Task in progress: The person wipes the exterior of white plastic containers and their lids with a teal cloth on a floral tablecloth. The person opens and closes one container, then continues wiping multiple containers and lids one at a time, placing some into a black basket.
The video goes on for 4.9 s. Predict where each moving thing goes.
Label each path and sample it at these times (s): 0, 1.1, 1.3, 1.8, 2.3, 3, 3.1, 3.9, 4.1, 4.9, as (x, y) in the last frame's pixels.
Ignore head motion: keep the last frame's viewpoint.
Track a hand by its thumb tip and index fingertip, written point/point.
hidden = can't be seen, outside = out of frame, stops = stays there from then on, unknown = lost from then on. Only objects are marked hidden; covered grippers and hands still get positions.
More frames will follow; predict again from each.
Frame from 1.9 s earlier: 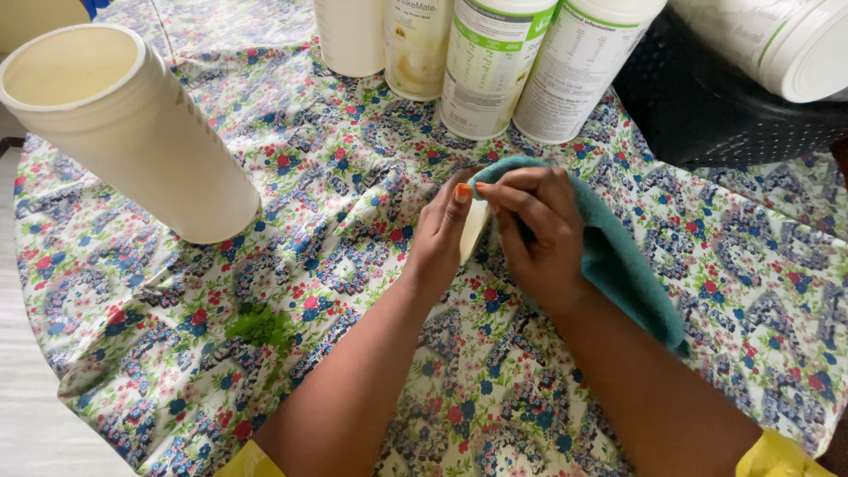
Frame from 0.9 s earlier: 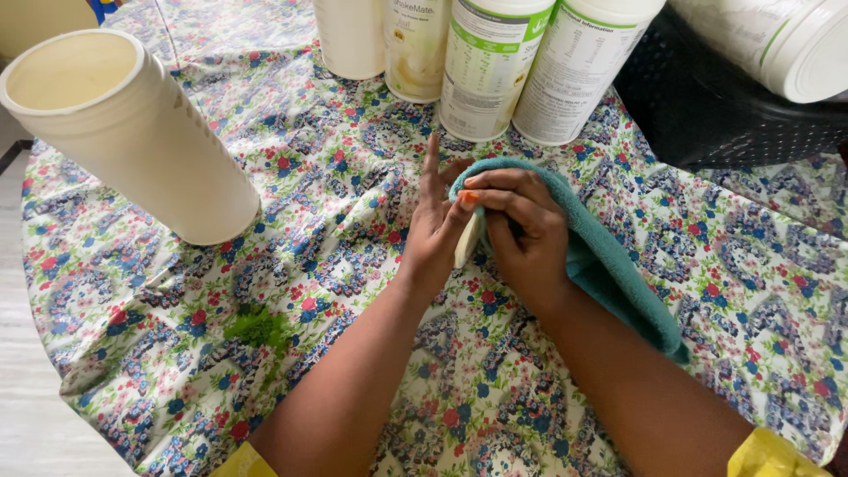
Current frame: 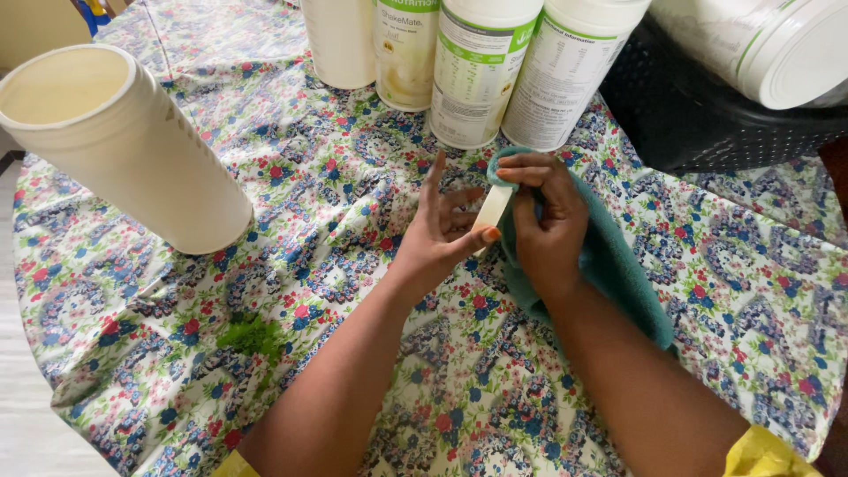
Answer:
white round lid: (493, 209) (474, 206) (473, 205) (458, 208) (458, 191) (449, 190) (456, 191) (476, 171) stops
teal cloth: (607, 254) (601, 249) (600, 250) (591, 248) (586, 240) (583, 239) (588, 238) (606, 257) (607, 257) (608, 264)
left hand: (490, 232)/(435, 153) (484, 217)/(476, 176) (486, 215)/(476, 170) (451, 196)/(449, 167) (451, 193)/(454, 159) (444, 191)/(442, 162) (449, 193)/(447, 162) (457, 192)/(426, 145) (456, 190)/(443, 142) (452, 192)/(450, 154)
right hand: (523, 192)/(505, 179) (498, 198)/(487, 175) (494, 196)/(484, 172) (475, 206)/(462, 173) (478, 201)/(466, 159) (473, 208)/(467, 157) (490, 198)/(480, 149) (512, 175)/(519, 143) (510, 174)/(516, 141) (526, 173)/(523, 148)

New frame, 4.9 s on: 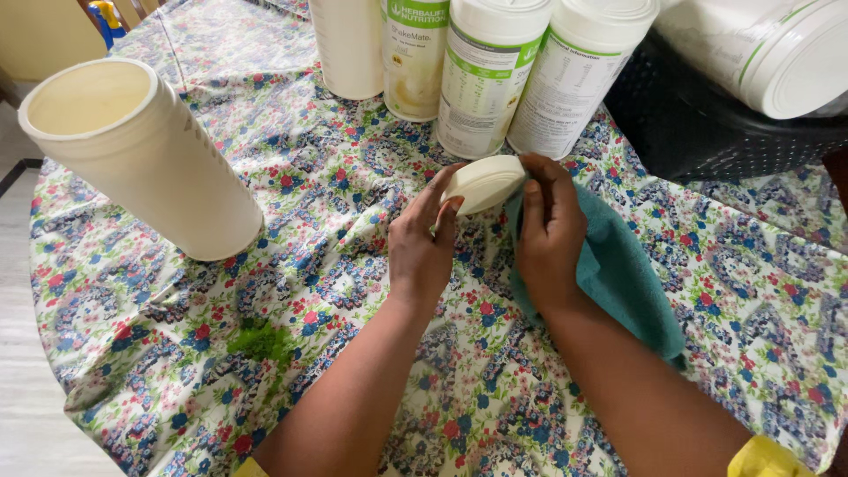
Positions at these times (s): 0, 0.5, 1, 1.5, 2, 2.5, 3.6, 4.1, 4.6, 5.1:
white round lid: (485, 184) (465, 189) (496, 178) (492, 181) (488, 182) (488, 183) (487, 182) (494, 182) (481, 188) (485, 181)
teal cloth: (613, 270) (591, 247) (615, 273) (614, 262) (611, 262) (607, 250) (613, 262) (620, 268) (612, 249) (615, 269)
left hand: (459, 199)/(457, 162) (462, 205)/(457, 168) (465, 206)/(454, 176) (467, 214)/(456, 181) (474, 207)/(469, 168) (469, 208)/(471, 171) (466, 205)/(466, 171) (469, 206)/(467, 171) (461, 205)/(464, 170) (455, 201)/(453, 173)
right hand: (532, 180)/(529, 156) (492, 204)/(478, 170) (537, 183)/(547, 155) (509, 185)/(521, 153) (501, 189)/(516, 154) (516, 191)/(523, 155) (531, 189)/(539, 149) (534, 192)/(568, 150) (513, 192)/(502, 166) (521, 191)/(525, 161)

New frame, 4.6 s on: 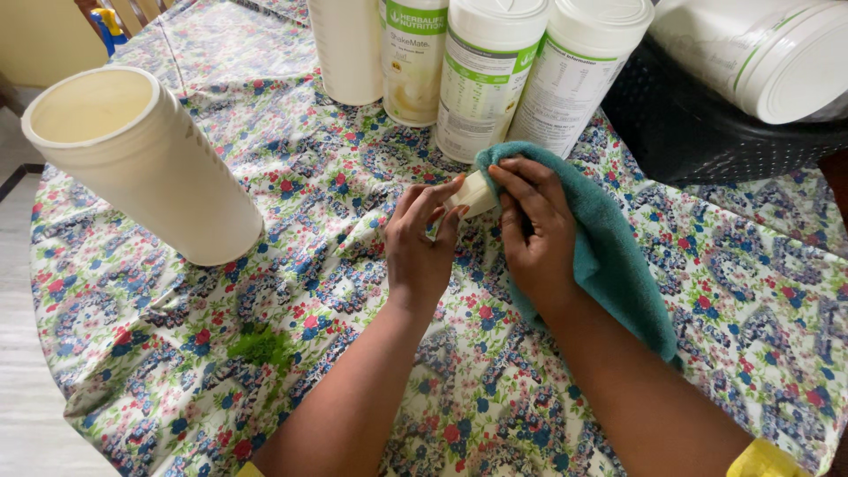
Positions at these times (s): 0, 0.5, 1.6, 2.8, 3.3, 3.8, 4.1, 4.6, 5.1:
white round lid: (477, 193) (481, 186) (476, 191) (393, 174) (375, 143) stops
teal cloth: (606, 252) (609, 272) (607, 257) (589, 266) (588, 264) (594, 272) (591, 267) (599, 261) (618, 257)
open white ribbed plastic container: (146, 167) (146, 167) (146, 167) (146, 167) (146, 167) (146, 167) (146, 167) (213, 189) (453, 238)
left hand: (458, 210)/(460, 176) (451, 206)/(450, 178) (456, 205)/(448, 176) (398, 200)/(391, 173) (413, 199)/(405, 185) (409, 206)/(380, 173) (174, 177)/outside (227, 163)/(47, 120) (423, 173)/(426, 169)
right hand: (508, 197)/(497, 171) (517, 195)/(520, 166) (511, 194)/(512, 164) (481, 220)/(480, 200) (481, 223)/(479, 201) (489, 226)/(487, 205) (490, 222)/(490, 204) (500, 211)/(504, 192) (526, 191)/(530, 173)

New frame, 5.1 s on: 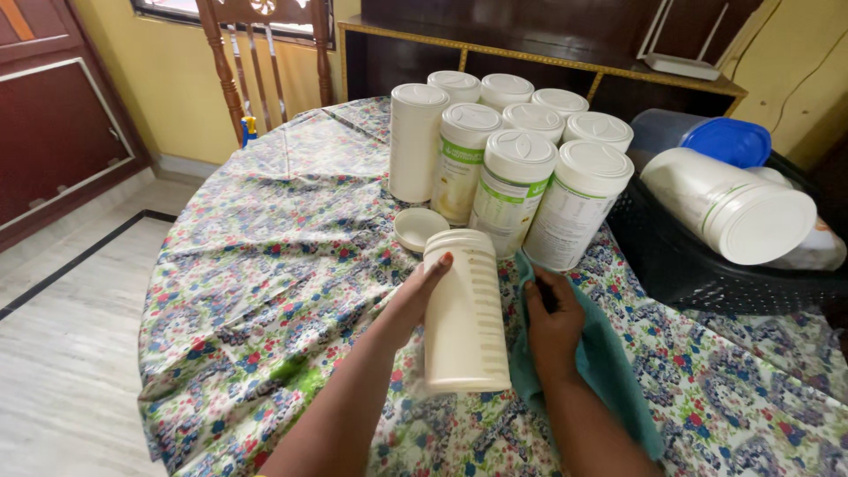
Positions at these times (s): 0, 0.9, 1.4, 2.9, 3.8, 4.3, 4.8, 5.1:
teal cloth: (602, 352) (512, 302) (494, 333) (519, 324) (527, 312) (533, 310) (514, 318) (515, 318)
open white ribbed plastic container: (465, 313) (450, 307) (446, 308) (450, 308) (452, 309) (445, 322) (423, 283) (425, 284)
left hand: (446, 255)/(452, 255) (410, 255)/(441, 260) (413, 258)/(439, 261) (418, 255)/(449, 265) (421, 256)/(448, 258) (421, 261)/(451, 267) (382, 242)/(426, 246) (384, 240)/(431, 244)
right hand: (528, 284)/(533, 271) (426, 285)/(414, 259) (425, 355)/(414, 318) (460, 342)/(444, 310) (458, 309)/(443, 279) (463, 311)/(447, 283) (439, 329)/(420, 303) (443, 326)/(424, 300)

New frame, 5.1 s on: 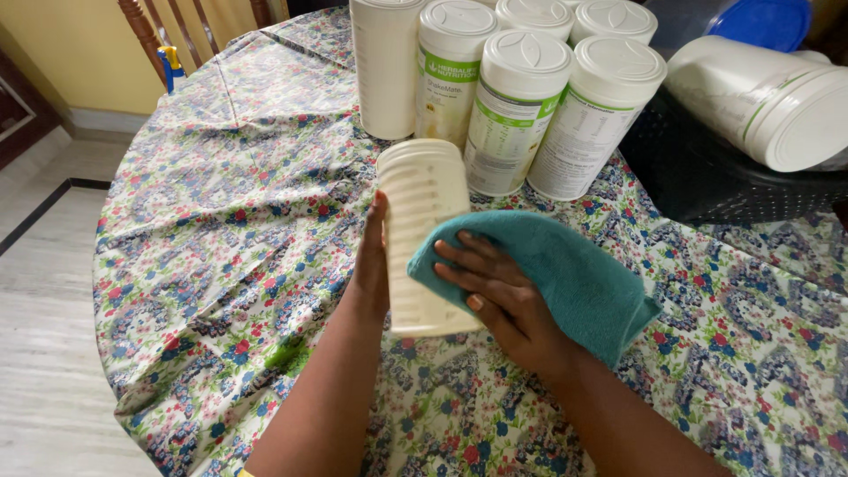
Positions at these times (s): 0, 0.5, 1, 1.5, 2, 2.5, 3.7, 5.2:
teal cloth: (556, 276) (562, 272) (564, 275) (579, 273) (554, 282) (597, 270) (605, 275) (572, 265)
open white ribbed plastic container: (428, 238) (442, 251) (431, 235) (469, 252) (421, 215) (468, 277) (490, 264) (457, 243)
left hand: (375, 195)/(429, 191) (395, 201)/(448, 202) (369, 201)/(430, 189) (433, 217)/(463, 227) (372, 198)/(429, 194) (442, 226)/(477, 240) (447, 224)/(476, 229) (417, 206)/(463, 212)
right hand: (469, 295)/(441, 267) (487, 275)/(463, 236) (479, 286)/(454, 255) (496, 269)/(477, 229) (460, 306)/(429, 291) (531, 244)/(520, 200) (548, 238)/(543, 191) (493, 270)/(471, 237)

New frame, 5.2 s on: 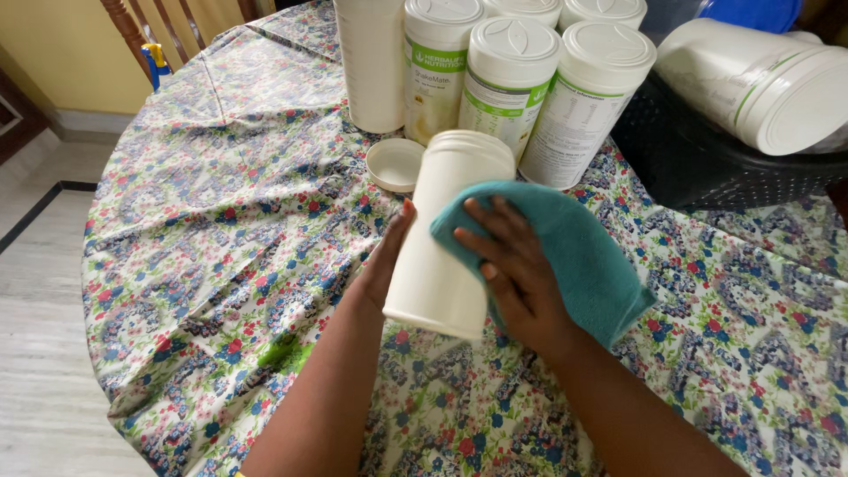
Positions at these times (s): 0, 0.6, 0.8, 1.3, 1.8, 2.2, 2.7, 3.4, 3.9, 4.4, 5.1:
teal cloth: (563, 257) (548, 266) (559, 262) (560, 260) (558, 260) (542, 272) (542, 279) (550, 285) (567, 242) (538, 295) (548, 311)
open white ribbed plastic container: (449, 237) (402, 205) (431, 208) (453, 227) (449, 226) (436, 207) (438, 202) (467, 225) (465, 239) (449, 213) (455, 224)
left hand: (408, 201)/(455, 206) (352, 192)/(410, 175) (375, 195)/(432, 189) (419, 214)/(442, 210) (406, 211)/(449, 213) (382, 195)/(440, 189) (382, 199)/(432, 189) (419, 210)/(457, 230) (429, 217)/(467, 235) (400, 204)/(452, 203) (404, 207)/(441, 188)
right hand: (485, 263)/(462, 231) (465, 284)/(441, 255) (478, 270)/(456, 244) (475, 265)/(453, 237) (470, 213)/(469, 159) (464, 252)/(453, 197) (469, 258)/(469, 199) (464, 269)/(458, 217) (478, 198)/(471, 149) (445, 296)/(448, 234) (466, 288)/(501, 223)

